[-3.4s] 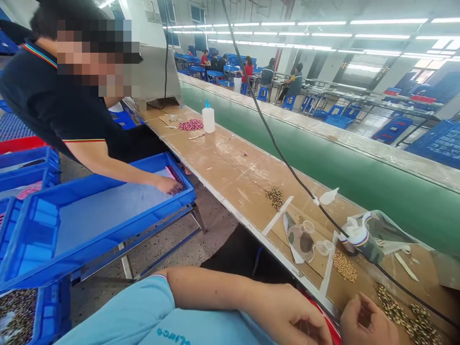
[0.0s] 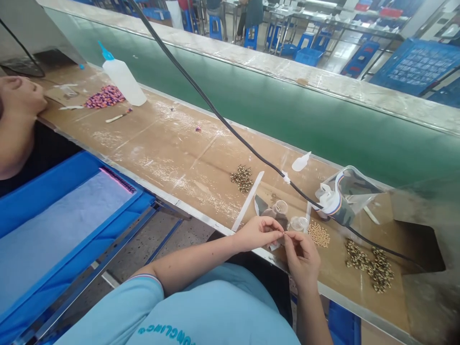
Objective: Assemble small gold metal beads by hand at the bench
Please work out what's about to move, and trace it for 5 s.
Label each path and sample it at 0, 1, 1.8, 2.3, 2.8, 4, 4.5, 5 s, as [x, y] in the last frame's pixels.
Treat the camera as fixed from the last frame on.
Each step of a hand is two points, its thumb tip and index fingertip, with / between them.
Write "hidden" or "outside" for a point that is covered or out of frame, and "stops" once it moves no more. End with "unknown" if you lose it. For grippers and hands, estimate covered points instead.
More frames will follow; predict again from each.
left hand: [289, 235]/[282, 235] [283, 235]/[282, 236] [286, 235]/[280, 235] [287, 236]/[281, 237] [287, 234]/[283, 235] [284, 233]/[281, 234] [277, 235]/[281, 236] [276, 235]/[281, 235]

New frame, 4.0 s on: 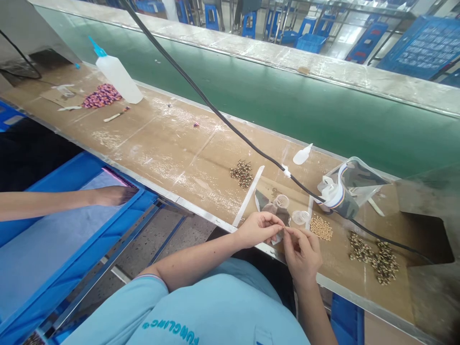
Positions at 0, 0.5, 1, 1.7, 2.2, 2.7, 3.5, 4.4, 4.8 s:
small tan bead insert: [285, 227] [285, 229] [284, 228] [288, 227] [293, 228] [309, 218] [306, 216] [282, 228] [281, 228]
right hand: [287, 231]/[286, 229] [286, 233]/[284, 230] [286, 232]/[283, 230] [292, 230]/[289, 231] [297, 231]/[294, 233] [312, 221]/[311, 223] [309, 218]/[308, 220] [286, 228]/[284, 232] [285, 228]/[282, 232]

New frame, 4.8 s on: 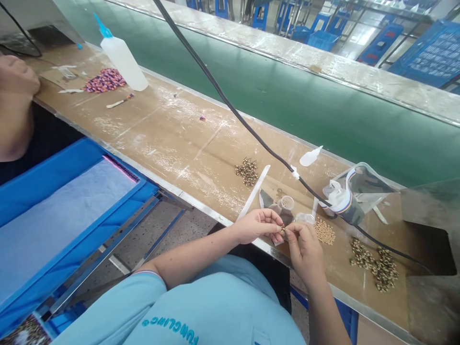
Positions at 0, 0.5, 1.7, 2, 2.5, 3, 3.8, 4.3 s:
gold metal bead: [282, 231] [284, 231] [287, 236] [286, 236] [266, 217] [257, 209] [262, 209] [271, 220]
left hand: [286, 229]/[280, 226] [286, 229]/[279, 226] [288, 237]/[281, 235] [288, 238]/[282, 235] [270, 219]/[262, 217] [254, 210]/[254, 211] [257, 209]/[261, 214] [275, 222]/[265, 218]
right hand: [290, 230]/[286, 234] [290, 231]/[286, 233] [290, 240]/[287, 237] [290, 241]/[287, 238] [287, 240]/[287, 234] [264, 210]/[267, 202] [268, 211]/[263, 209] [272, 227]/[272, 219]

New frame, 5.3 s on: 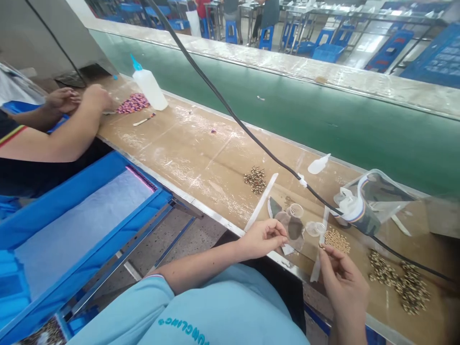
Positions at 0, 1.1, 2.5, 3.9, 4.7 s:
small tan bead insert: hidden hidden [309, 248] [289, 238] [289, 238]
right hand: [319, 251]/[322, 248] [339, 254]/[335, 255] [313, 251]/[309, 251] [292, 242]/[290, 241] [292, 242]/[288, 239]

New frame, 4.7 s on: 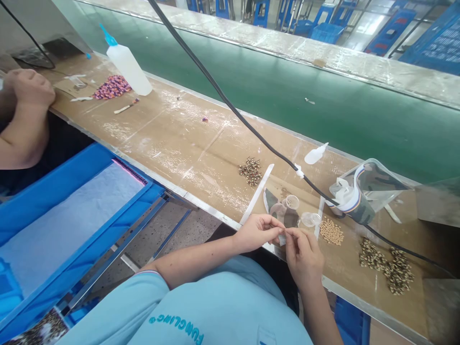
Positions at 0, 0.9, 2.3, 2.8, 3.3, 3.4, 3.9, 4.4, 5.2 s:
small tan bead insert: [285, 230] [286, 229] [296, 230] [301, 229] [319, 226] [320, 225] [318, 219] [317, 218] [321, 221]
gold metal bead: hidden hidden hidden hidden [253, 184] [267, 199] [288, 223] stops
left hand: [289, 232]/[284, 231] [288, 231]/[284, 230] [256, 203]/[259, 203] [248, 183]/[250, 184] [250, 188]/[255, 188] [265, 200]/[267, 200] [291, 223]/[285, 222] stops
right hand: [288, 234]/[284, 231] [288, 233]/[284, 232] [298, 234]/[297, 233] [303, 234]/[300, 235] [321, 231]/[318, 232] [322, 229]/[319, 230] [321, 222]/[319, 224] [320, 222]/[318, 223] [324, 224]/[321, 225]

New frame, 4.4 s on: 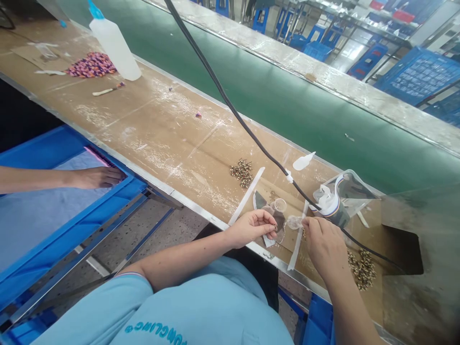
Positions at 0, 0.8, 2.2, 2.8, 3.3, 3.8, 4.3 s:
small tan bead insert: [302, 221] [306, 224] [280, 230] [278, 231] [278, 232] hidden hidden
right hand: [304, 225]/[302, 226] [308, 227]/[305, 228] [283, 231]/[281, 235] [282, 233]/[278, 235] [282, 234]/[278, 238] [280, 237]/[280, 236] [281, 240]/[278, 236]

